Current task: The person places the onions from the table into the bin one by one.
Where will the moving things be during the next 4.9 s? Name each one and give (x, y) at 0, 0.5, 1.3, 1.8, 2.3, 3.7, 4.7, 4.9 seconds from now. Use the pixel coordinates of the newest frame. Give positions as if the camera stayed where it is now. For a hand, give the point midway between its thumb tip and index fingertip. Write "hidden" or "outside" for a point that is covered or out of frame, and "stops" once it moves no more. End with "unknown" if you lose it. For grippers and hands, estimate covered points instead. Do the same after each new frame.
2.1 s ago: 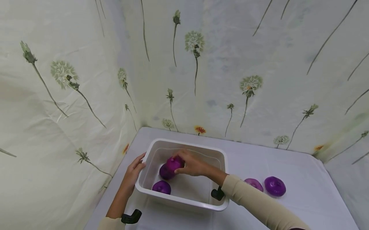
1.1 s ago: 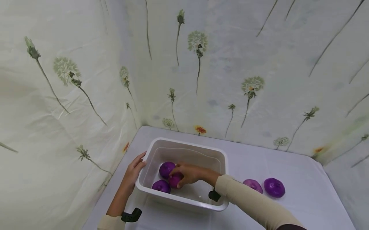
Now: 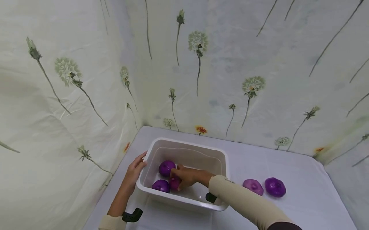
dark purple onion: (275, 187) (275, 187) (275, 187) (275, 187) (275, 187) (280, 180) (260, 158) (254, 154)
right hand: (183, 181) (182, 178) (224, 145) (261, 163) (285, 179) (280, 176) (260, 156) (254, 152)

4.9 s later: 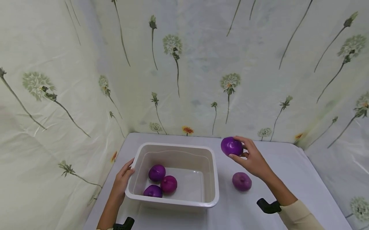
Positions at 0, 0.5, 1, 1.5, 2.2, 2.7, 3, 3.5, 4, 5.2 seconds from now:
dark purple onion: (232, 147) (211, 142) (186, 143) (176, 150) (170, 156) (168, 161) (165, 166) (156, 173) (152, 178) (152, 178)
right hand: (236, 145) (217, 141) (192, 142) (183, 148) (177, 154) (173, 159) (171, 163) (163, 171) (159, 175) (158, 174)

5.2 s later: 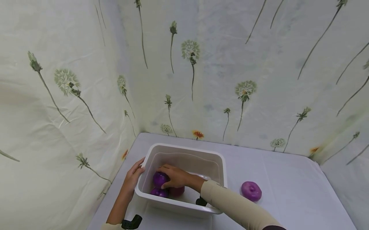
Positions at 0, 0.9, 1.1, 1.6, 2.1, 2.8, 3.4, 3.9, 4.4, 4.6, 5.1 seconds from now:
pale pinkish-purple onion: (251, 191) (251, 191) (251, 191) (251, 191) (251, 191) (254, 190) (254, 191) (255, 190) (256, 179) (255, 173) (251, 156)
right hand: (167, 176) (182, 163) (194, 157) (224, 153) (252, 165) (255, 187) (254, 188) (256, 186) (257, 177) (256, 171) (251, 154)

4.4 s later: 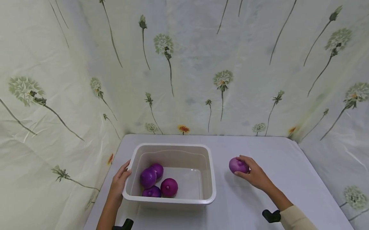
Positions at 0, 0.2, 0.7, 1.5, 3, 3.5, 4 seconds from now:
pale pinkish-purple onion: (239, 166) (237, 160) (231, 145) (187, 139) (167, 155) (166, 160) (167, 166)
right hand: (241, 164) (240, 158) (233, 143) (193, 137) (171, 153) (170, 157) (173, 164)

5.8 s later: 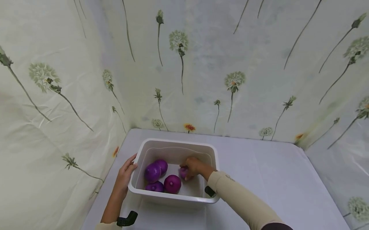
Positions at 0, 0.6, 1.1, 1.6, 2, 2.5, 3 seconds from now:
pale pinkish-purple onion: (185, 172) (186, 173) (189, 173) (192, 175) stops
right hand: (191, 171) (191, 171) (191, 171) (187, 168) (185, 158) (211, 145) (246, 156)

